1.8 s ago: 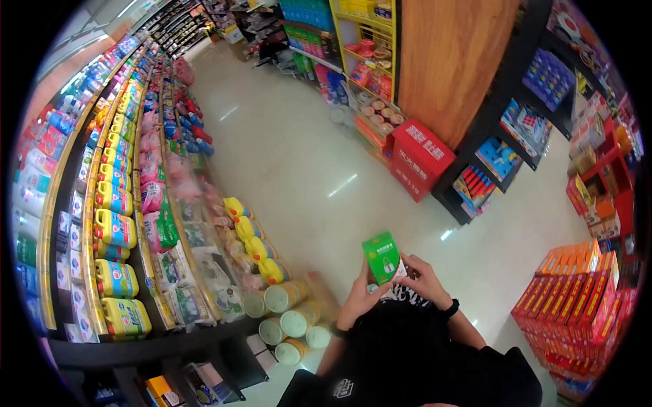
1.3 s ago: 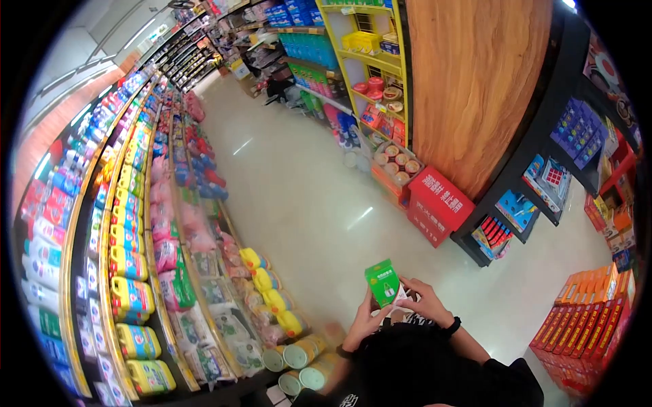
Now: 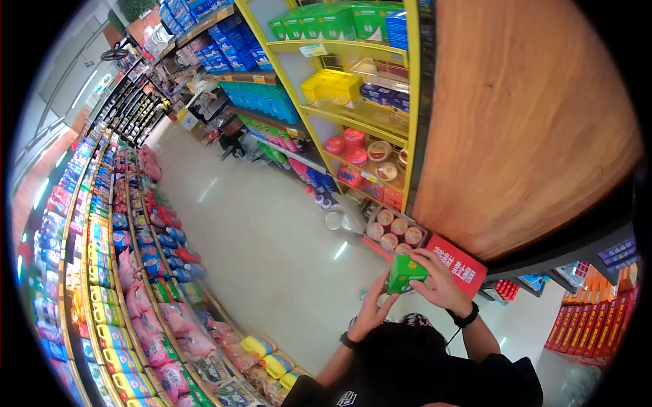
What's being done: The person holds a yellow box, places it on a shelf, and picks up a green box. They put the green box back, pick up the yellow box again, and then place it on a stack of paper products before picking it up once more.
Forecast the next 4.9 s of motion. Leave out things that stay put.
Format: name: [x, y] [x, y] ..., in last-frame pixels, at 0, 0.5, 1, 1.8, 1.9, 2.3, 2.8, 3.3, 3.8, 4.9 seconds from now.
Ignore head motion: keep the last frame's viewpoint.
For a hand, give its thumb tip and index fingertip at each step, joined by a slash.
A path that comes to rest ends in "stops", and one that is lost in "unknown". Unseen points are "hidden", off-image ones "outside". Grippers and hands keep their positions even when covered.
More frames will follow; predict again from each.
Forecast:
green box: [406, 273] [371, 206] [367, 126] [274, 22] [272, 26] [277, 33] [279, 34] [279, 34] hidden hidden
left hand: [397, 297]/[389, 271] [357, 225]/[347, 196] [350, 156]/[344, 129] [278, 56]/[266, 35] [276, 56]/[265, 37] [280, 60]/[268, 41] [299, 115]/[299, 98] [357, 277]/[373, 274] [370, 368]/[380, 371] outside
right hand: [412, 283]/[412, 253] [379, 213]/[376, 183] [374, 127]/[371, 94] [274, 31]/[265, 14] [272, 34]/[267, 19] [278, 35]/[273, 22] [290, 116]/[285, 104] [345, 303]/[347, 289] [363, 377]/[370, 373] outside

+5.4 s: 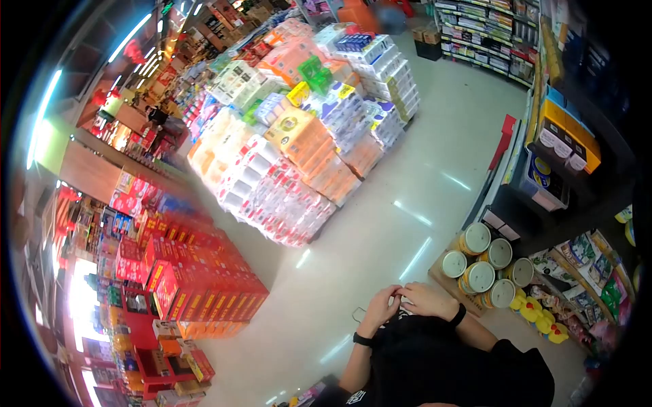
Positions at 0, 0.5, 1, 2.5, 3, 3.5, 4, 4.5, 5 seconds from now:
small yellow box: [295, 97] [295, 97] [295, 97] [295, 97] [296, 97] [297, 98] [302, 106] [291, 151] [311, 228]
left hand: [399, 295]/[400, 286] [371, 237]/[375, 230] [325, 198]/[327, 192] [304, 107]/[295, 103] [299, 104]/[290, 98] [305, 104]/[294, 105] [301, 109]/[294, 114] [297, 154]/[291, 163] [321, 219]/[319, 233]
right hand: [404, 302]/[400, 293] [374, 247]/[374, 238] [331, 198]/[328, 190] [305, 104]/[302, 95] [300, 99]/[297, 88] [298, 96]/[291, 89] [306, 103]/[294, 101] [292, 143]/[285, 148] [312, 220]/[305, 228]

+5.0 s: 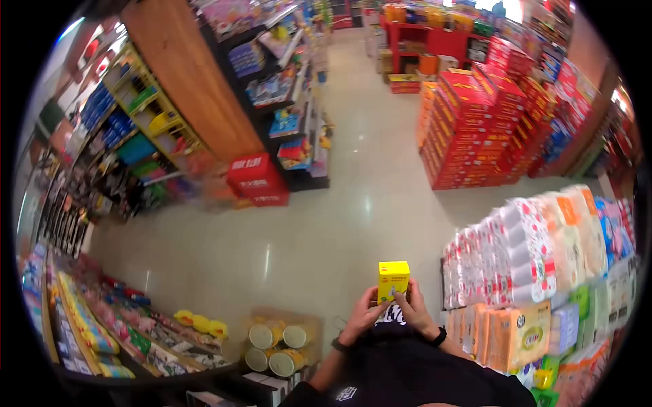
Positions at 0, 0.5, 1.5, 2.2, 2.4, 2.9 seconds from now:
small yellow box: [393, 283] [291, 233] [208, 205] [170, 205] [165, 201] [148, 175]
left hand: [389, 299]/[386, 285] [297, 253]/[291, 245] [210, 210]/[208, 209] [172, 209]/[166, 209] [166, 204]/[161, 207] [150, 179]/[147, 180]
right hand: [396, 291]/[399, 278] [296, 236]/[297, 226] [209, 206]/[214, 202] [173, 205]/[169, 198] [169, 201]/[163, 195] [150, 177]/[147, 170]

